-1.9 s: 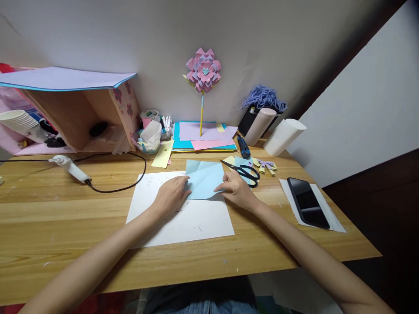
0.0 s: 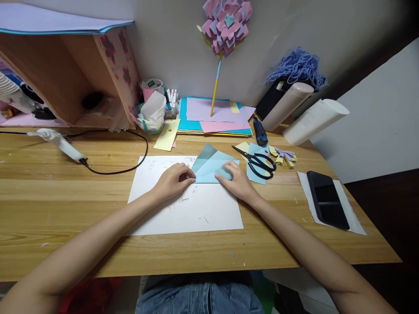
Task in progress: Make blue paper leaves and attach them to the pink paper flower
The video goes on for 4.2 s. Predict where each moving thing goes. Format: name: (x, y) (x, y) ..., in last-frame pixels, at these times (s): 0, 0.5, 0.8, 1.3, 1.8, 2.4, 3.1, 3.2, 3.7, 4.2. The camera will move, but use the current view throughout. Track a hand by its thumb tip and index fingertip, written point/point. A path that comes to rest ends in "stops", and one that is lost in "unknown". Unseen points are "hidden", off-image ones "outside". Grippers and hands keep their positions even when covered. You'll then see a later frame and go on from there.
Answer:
creased light blue paper sheet: (212, 167) (212, 166) (212, 165) (213, 166) (211, 166) (213, 164) (214, 167) (214, 168) (213, 164) (205, 160)
left hand: (195, 179)/(194, 179) (193, 180)/(193, 179) (191, 180)/(202, 178) (185, 193)/(205, 184) (178, 194)/(194, 185) (174, 194)/(189, 186) (173, 195)/(188, 187) (174, 196)/(188, 187) (206, 185)/(208, 174) (206, 179)/(215, 183)
right hand: (218, 175)/(220, 174) (217, 175)/(223, 176) (218, 174)/(222, 175) (218, 174)/(222, 170) (219, 174)/(220, 166) (208, 187)/(195, 184) (243, 192)/(231, 186) (244, 192)/(232, 185) (238, 193)/(225, 187) (228, 185)/(225, 172)

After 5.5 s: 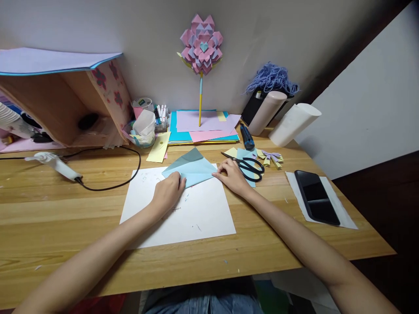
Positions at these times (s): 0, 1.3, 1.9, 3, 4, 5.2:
left hand: (184, 179)/(180, 184) (185, 181)/(197, 172) (190, 187)/(203, 182) (175, 206)/(182, 198) (175, 204)/(177, 204) (176, 189)/(173, 170)
right hand: (214, 173)/(219, 175) (220, 171)/(219, 171) (219, 178)/(215, 181) (186, 190)/(191, 188) (202, 187)/(211, 179) (204, 167)/(208, 167)

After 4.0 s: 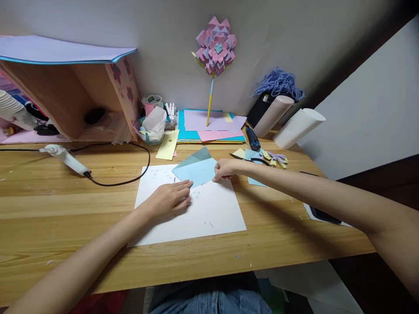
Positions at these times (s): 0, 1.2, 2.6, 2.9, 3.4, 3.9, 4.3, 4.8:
creased light blue paper sheet: (197, 167) (202, 168) (227, 143) (214, 144) (198, 136) (199, 125) (204, 126) (205, 127)
black scissors: (254, 160) (254, 160) (254, 160) (250, 164) (247, 165) (236, 180) stops
left hand: (188, 200)/(189, 201) (189, 186)/(187, 166) (231, 157)/(225, 158) (224, 156)/(220, 158) (206, 147)/(203, 146) (208, 138)/(206, 139) (211, 140)/(211, 143) (212, 140)/(211, 143)
right hand: (213, 184)/(221, 177) (216, 164)/(219, 165) (262, 154)/(257, 154) (261, 171)/(259, 166) (252, 159)/(240, 171) (244, 176)/(227, 187) stops

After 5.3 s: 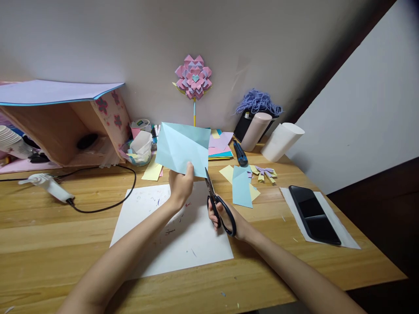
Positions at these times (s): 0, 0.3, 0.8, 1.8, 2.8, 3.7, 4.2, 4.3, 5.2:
creased light blue paper sheet: (183, 150) (183, 149) (183, 149) (193, 149) (195, 153) (199, 156) (198, 158) (199, 158) (203, 161)
black scissors: (215, 202) (214, 202) (214, 202) (220, 200) (218, 197) stops
left hand: (190, 163)/(192, 164) (190, 162)/(192, 165) (190, 162)/(192, 165) (203, 167)/(201, 183) (204, 168)/(202, 185) (206, 171)/(203, 187) (206, 172)/(203, 187) (207, 173)/(204, 187) (209, 176)/(207, 190)
right hand: (218, 203)/(211, 210) (214, 204)/(211, 211) (210, 204)/(213, 210) (225, 197)/(213, 207) (221, 195)/(213, 206) (221, 192)/(213, 203) (217, 192)/(213, 203) (219, 190)/(214, 202) (219, 189)/(215, 201)

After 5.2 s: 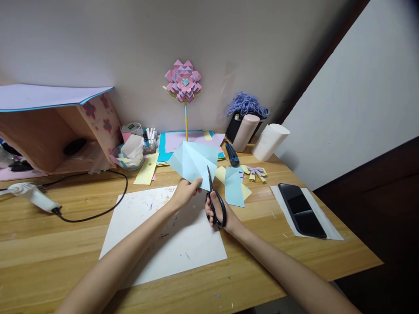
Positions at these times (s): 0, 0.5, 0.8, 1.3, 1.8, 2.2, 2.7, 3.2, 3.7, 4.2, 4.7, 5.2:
creased light blue paper sheet: (194, 164) (196, 165) (196, 166) (197, 167) (199, 167) (201, 167) (204, 167) (204, 164) (198, 158) (200, 157) (205, 161) (206, 161)
black scissors: (213, 196) (214, 195) (214, 195) (215, 194) (216, 193) (217, 192) (218, 191) (218, 191) (216, 192) (215, 193) (218, 189) (219, 189)
left hand: (201, 178)/(199, 192) (203, 180)/(200, 193) (203, 181)/(201, 193) (204, 181)/(201, 193) (206, 182)/(201, 195) (207, 183)/(202, 195) (207, 184)/(202, 196) (202, 180)/(204, 188) (197, 170)/(193, 168) (196, 169)/(192, 167) (201, 173)/(197, 173) (201, 174)/(198, 174)
right hand: (211, 190)/(208, 203) (213, 190)/(207, 202) (211, 190)/(207, 201) (212, 189)/(207, 200) (214, 188)/(205, 199) (215, 187)/(207, 200) (215, 186)/(208, 197) (216, 186)/(211, 197) (218, 186)/(210, 199) (219, 184)/(207, 200) stops

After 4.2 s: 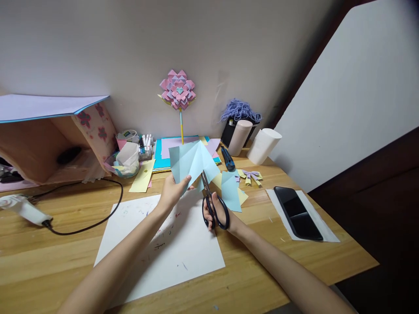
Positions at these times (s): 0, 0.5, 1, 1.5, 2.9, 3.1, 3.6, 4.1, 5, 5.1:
creased light blue paper sheet: (195, 163) (201, 167) (201, 167) (200, 167) (197, 167) (201, 171) (205, 171) stops
black scissors: (211, 199) (214, 195) (214, 195) (215, 195) (213, 197) (215, 194) (218, 190) stops
left hand: (192, 176)/(188, 173) (197, 180)/(193, 179) (197, 180)/(194, 180) (198, 180)/(194, 181) (190, 181)/(190, 180) (194, 184)/(194, 181) (201, 184)/(197, 184) (201, 185)/(199, 185) stops
right hand: (214, 190)/(204, 206) (218, 188)/(208, 202) (216, 189)/(209, 202) (215, 190)/(210, 201) (218, 183)/(206, 205) (220, 180)/(207, 201) (226, 183)/(208, 198) (227, 184)/(211, 198) (225, 187)/(212, 199) (224, 188)/(212, 199)

